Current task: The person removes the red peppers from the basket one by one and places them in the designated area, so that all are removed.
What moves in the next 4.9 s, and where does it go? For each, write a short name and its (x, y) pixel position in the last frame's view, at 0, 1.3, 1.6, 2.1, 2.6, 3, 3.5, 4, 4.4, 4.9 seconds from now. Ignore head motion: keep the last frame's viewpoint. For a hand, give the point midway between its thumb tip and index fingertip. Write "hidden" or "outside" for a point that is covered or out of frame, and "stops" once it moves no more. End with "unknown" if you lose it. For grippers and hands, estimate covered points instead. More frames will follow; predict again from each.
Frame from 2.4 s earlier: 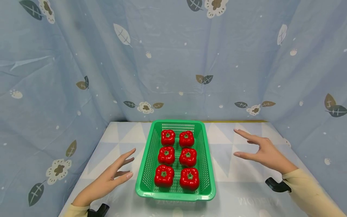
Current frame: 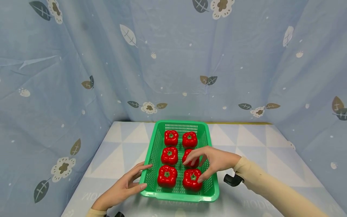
red bell pepper: (192, 180) (192, 183) (192, 183) (193, 180) (195, 170) (199, 153) (209, 137) (217, 129) (222, 128) (220, 136)
right hand: (189, 174) (187, 187) (187, 187) (188, 183) (190, 172) (195, 153) (205, 136) (214, 126) (220, 125) (218, 133)

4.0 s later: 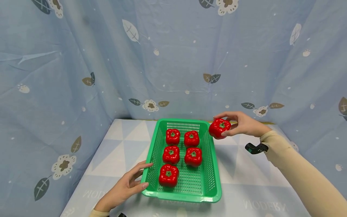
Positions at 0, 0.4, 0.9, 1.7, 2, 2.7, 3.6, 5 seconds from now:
red bell pepper: (220, 128) (224, 127) (222, 135) (221, 139) stops
right hand: (217, 126) (222, 125) (220, 133) (218, 136) (217, 136) (217, 136) (217, 135) (216, 122)

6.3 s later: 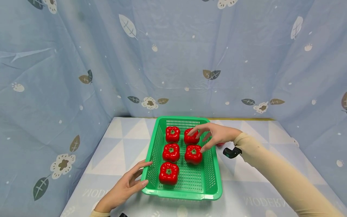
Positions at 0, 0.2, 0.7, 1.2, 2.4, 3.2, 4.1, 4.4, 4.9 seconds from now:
red bell pepper: (194, 154) (194, 154) (194, 154) (194, 154) (193, 154) (193, 154) (195, 146) (198, 142) (207, 136)
right hand: (193, 144) (193, 146) (191, 150) (189, 153) (188, 157) (188, 157) (191, 147) (194, 144) (202, 137)

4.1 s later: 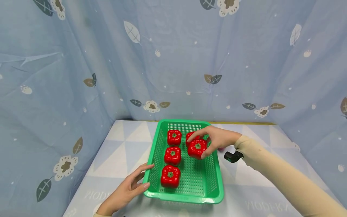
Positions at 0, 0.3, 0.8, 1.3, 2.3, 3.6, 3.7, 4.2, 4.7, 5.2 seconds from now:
red bell pepper: (197, 148) (199, 145) (207, 139) (220, 132) (241, 133) (240, 145) stops
right hand: (193, 150) (195, 147) (204, 140) (216, 131) (238, 130) (238, 142) stops

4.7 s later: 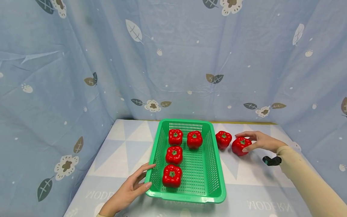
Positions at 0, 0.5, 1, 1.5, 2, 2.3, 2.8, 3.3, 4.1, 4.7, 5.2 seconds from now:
right hand: (239, 143) (239, 142) (243, 133) (235, 125) (219, 121) (210, 123) (198, 129) (193, 133) (191, 137) (190, 140) (190, 140)

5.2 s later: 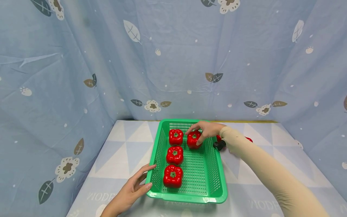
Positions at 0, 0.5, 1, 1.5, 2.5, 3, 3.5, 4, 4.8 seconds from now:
red bell pepper: (194, 140) (195, 141) (195, 139) (200, 135) (224, 123) (240, 121) (259, 127) (268, 136) (266, 149)
right hand: (190, 140) (190, 140) (191, 139) (195, 135) (219, 122) (236, 120) (256, 123) (265, 132) (263, 145)

